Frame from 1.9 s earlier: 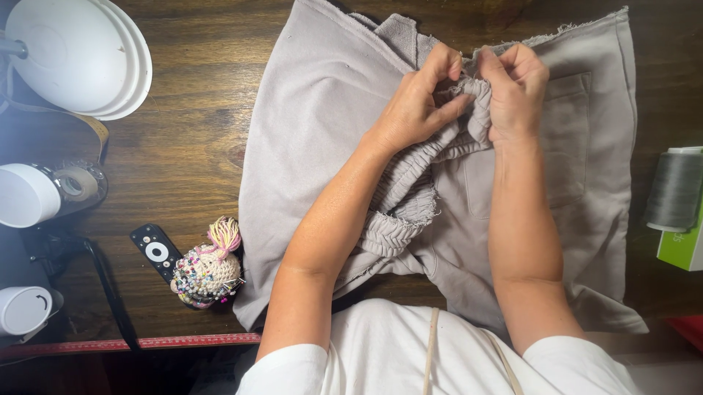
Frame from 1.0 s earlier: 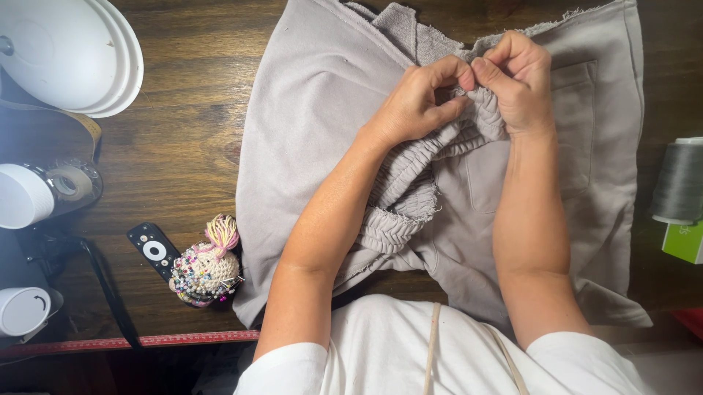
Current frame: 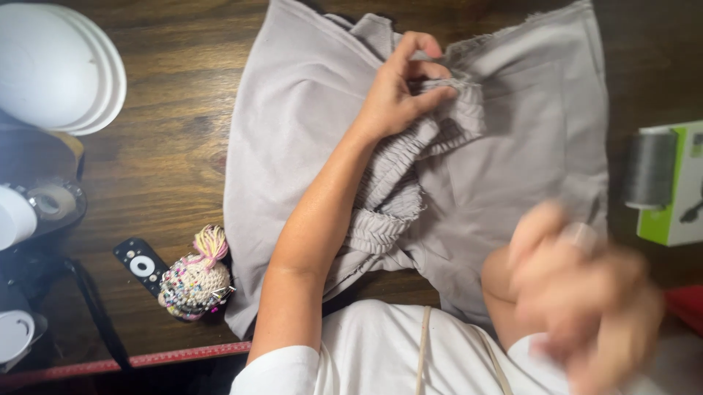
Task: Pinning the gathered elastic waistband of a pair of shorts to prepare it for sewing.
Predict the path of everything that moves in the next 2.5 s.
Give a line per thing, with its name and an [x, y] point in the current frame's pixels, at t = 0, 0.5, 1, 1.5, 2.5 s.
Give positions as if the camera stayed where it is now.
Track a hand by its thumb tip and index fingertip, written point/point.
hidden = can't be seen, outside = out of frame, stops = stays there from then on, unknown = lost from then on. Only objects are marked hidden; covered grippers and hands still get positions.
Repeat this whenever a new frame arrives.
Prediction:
grey gathered elastic waistband: [404, 159] [416, 169] [419, 154] stops
grey fabric shorts: [428, 181] [439, 198] [450, 193] stops
left hand: [454, 92]/[434, 60] [495, 101]/[476, 70] outside outside outside
right hand: [554, 321]/[560, 328] outside unknown

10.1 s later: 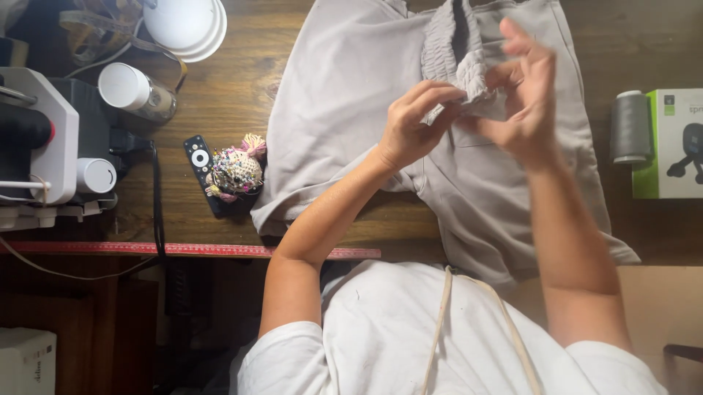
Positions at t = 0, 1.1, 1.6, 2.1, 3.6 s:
grey gathered elastic waistband: [453, 57] hidden [453, 2] [442, 25] [450, 34]
grey fabric shorts: [434, 137] hidden [438, 122] [430, 128] [428, 138]

